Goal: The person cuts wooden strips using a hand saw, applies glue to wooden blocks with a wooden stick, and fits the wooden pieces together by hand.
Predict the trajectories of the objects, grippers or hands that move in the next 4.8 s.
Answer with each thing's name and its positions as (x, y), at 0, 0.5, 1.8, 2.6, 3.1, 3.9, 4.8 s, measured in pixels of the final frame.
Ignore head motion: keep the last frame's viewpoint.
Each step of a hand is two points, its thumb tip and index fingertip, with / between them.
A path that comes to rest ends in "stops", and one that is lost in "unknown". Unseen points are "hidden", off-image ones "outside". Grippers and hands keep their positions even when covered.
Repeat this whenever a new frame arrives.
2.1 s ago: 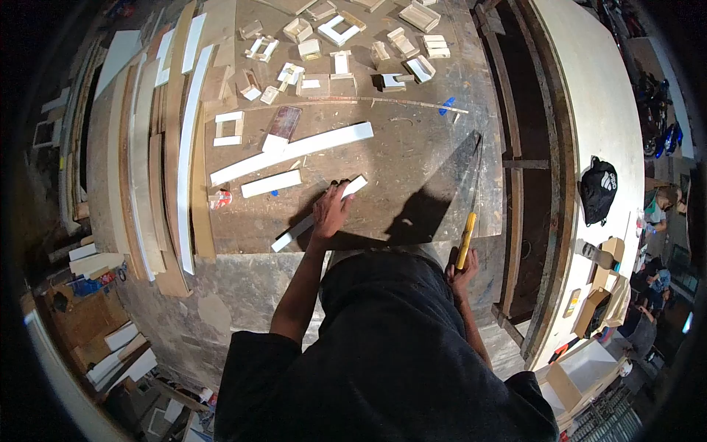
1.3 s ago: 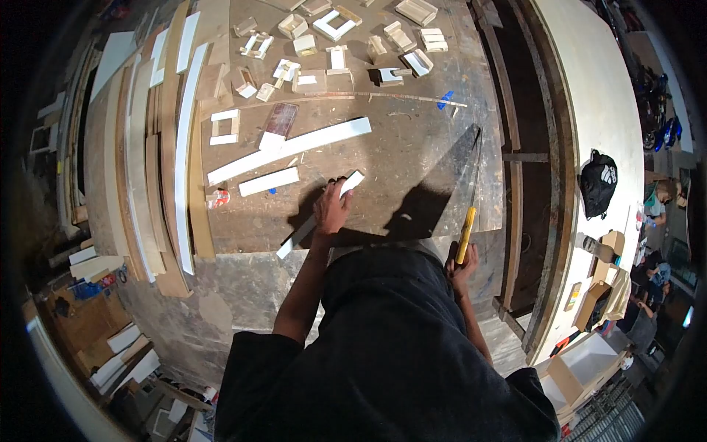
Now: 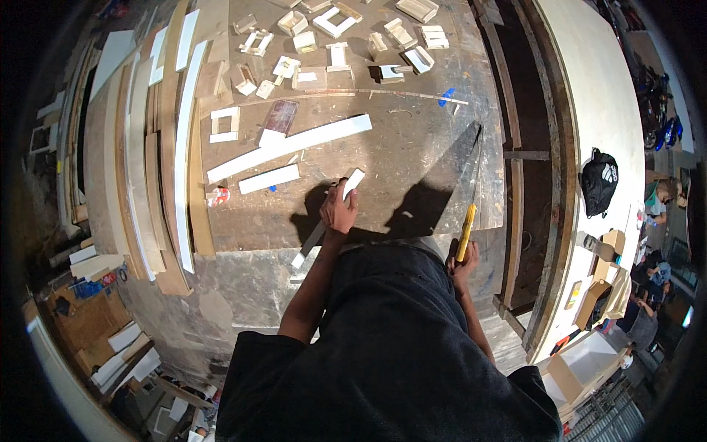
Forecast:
hand saw with yellow handle: (473, 202) (492, 213) (550, 189) (538, 177) (551, 197) (545, 195) (545, 189)
white wooden strip: (329, 218) (338, 216) (479, 183) (487, 183) (474, 184) (487, 182) (490, 182)
left hand: (354, 192)/(344, 181) (376, 195)/(371, 194) (512, 183)/(509, 180) (515, 182)/(512, 179) (496, 178)/(497, 173) (514, 179)/(506, 178) (510, 159)/(507, 149)
right hand: (457, 245)/(459, 250) (472, 263)/(474, 264) (546, 201)/(541, 204) (537, 193)/(535, 194) (554, 221)/(551, 226) stops

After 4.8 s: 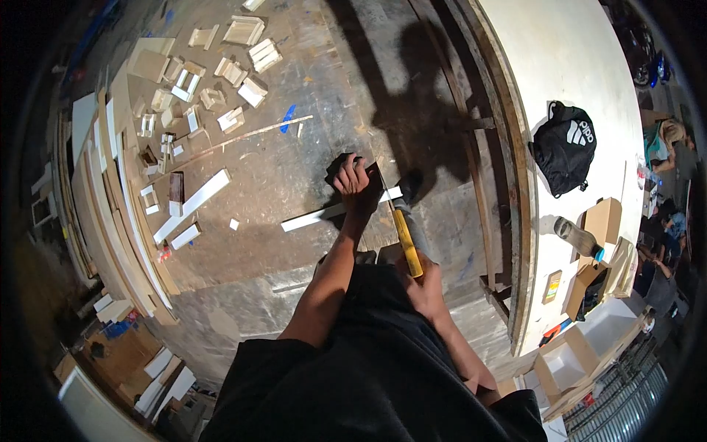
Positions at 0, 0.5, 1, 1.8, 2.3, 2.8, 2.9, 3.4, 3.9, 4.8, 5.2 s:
hand saw with yellow handle: (397, 214) (399, 214) (400, 213) (392, 204) (387, 193) (387, 200) (390, 212) (387, 202) (396, 217) (390, 211) (394, 218)
right hand: (401, 265)/(404, 263) (405, 275)/(412, 264) (404, 266)/(414, 267) (396, 242)/(400, 261) (391, 224)/(394, 235) (398, 236)/(399, 245) (396, 250)/(399, 259) (394, 247)/(396, 251) (398, 261)/(403, 270) (396, 253)/(400, 257) (397, 261)/(401, 271)

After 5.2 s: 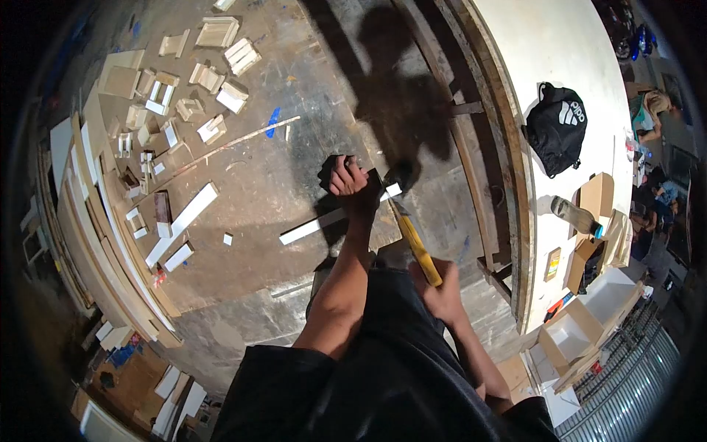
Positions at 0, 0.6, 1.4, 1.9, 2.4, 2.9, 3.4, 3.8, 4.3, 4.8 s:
hand saw with yellow handle: (403, 221) (406, 223) (418, 226) (418, 233) (411, 221) (423, 232) (419, 227) (426, 238) (418, 234) (420, 232)
right hand: (411, 266)/(416, 275) (412, 271)/(417, 273) (426, 267)/(430, 271) (426, 281)/(430, 285) (417, 268)/(423, 276) (428, 279)/(435, 291) (426, 272)/(431, 283) (438, 285)/(441, 293) (428, 283)/(433, 288) (428, 278)/(430, 284)

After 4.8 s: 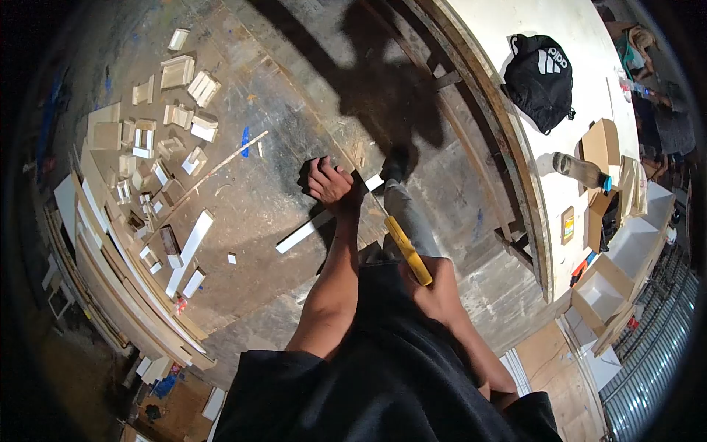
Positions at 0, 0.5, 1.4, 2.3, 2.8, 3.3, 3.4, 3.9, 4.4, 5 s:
hand saw with yellow handle: (391, 222) (393, 231) (373, 161) (400, 162) (378, 162) (354, 153) (353, 153) (347, 180) (338, 202) (309, 192)
white wooden strip: (328, 214) (330, 214) (327, 220) (326, 221) (302, 232) (285, 241) stops
small white square wood piece: hidden hidden (367, 184) (394, 182) (377, 203) (360, 220) (360, 221) (358, 247) (271, 298) (225, 316)
left hand: (340, 170)/(328, 162) (336, 170)/(326, 160) (334, 169)/(322, 160) (333, 170)/(322, 160) (309, 188)/(301, 180) (264, 210)/(261, 205) (265, 213)/(258, 206) (357, 258)/(354, 250) (278, 298)/(267, 297) (231, 318)/(219, 313)
right hand: (405, 269)/(412, 274) (411, 284)/(415, 288) (369, 180)/(376, 179) (397, 178)/(404, 183) (380, 204)/(389, 199) (366, 225)/(375, 215) (367, 229)/(376, 219) (375, 254)/(373, 241) (386, 246)/(386, 241) (340, 267)/(327, 254)

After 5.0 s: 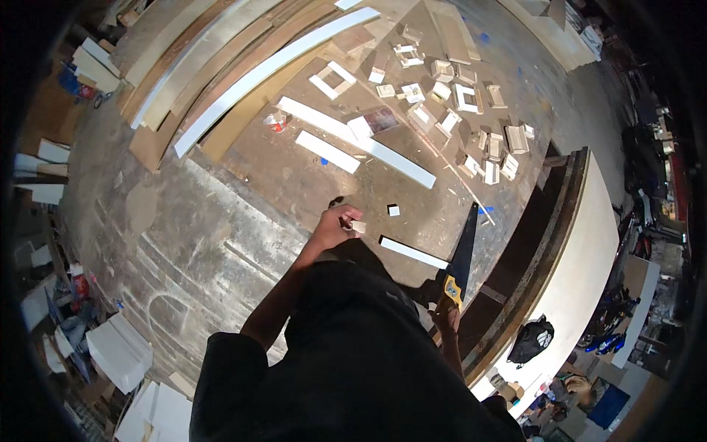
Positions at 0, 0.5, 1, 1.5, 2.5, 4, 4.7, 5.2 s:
hand saw with yellow handle: (461, 263) (452, 252) stops
small white square wood piece: (393, 210) (393, 210) (392, 210) (363, 193) (303, 139) (303, 134) (307, 134) (311, 133)
small white square wood piece: (358, 227) (353, 218) (359, 235) (345, 190) (276, 123) (279, 116) (285, 117) (289, 118)
left hand: (358, 235)/(360, 217) (353, 222)/(352, 217) (361, 243)/(354, 229) (342, 197)/(346, 177) (270, 132)/(279, 114) (274, 127)/(286, 105) (282, 127)/(287, 108) (285, 129)/(292, 112)
right hand: (431, 310)/(444, 299) (418, 253)/(425, 248) (397, 217)/(398, 206) (368, 195)/(363, 191) (295, 126)/(292, 127) (295, 125)/(298, 115) (290, 131)/(298, 122) (294, 131)/(301, 123)

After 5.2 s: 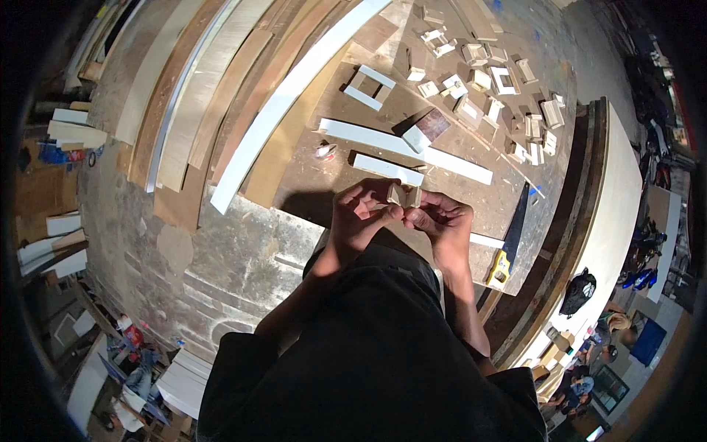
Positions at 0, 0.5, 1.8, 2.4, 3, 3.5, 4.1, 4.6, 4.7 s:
small white square wood piece: (413, 197) (410, 198) (402, 209) (423, 208) stops
small white square wood piece: (397, 196) (390, 195) (390, 200) (364, 189) (394, 212) (375, 203) (344, 177) (371, 207) (373, 216)
reddish-brown sanding block: (428, 129) (428, 129) (428, 129) (428, 129) (428, 129) (427, 128) (452, 168) (420, 230) (420, 233)
left hand: (398, 211)/(396, 185) (392, 211)/(390, 182) (389, 206)/(391, 192) (362, 192)/(359, 177) (389, 216)/(391, 196) (369, 206)/(372, 189) (340, 183)/(335, 173) (371, 215)/(368, 204) (367, 224)/(364, 212)
right hand: (409, 212)/(411, 197) (404, 212)/(407, 193) (412, 205)/(408, 199) (455, 198)/(447, 207) (403, 201)/(401, 199) (419, 117)/(435, 116) (442, 147)/(440, 140) (420, 228)/(413, 203) (414, 236)/(412, 207)

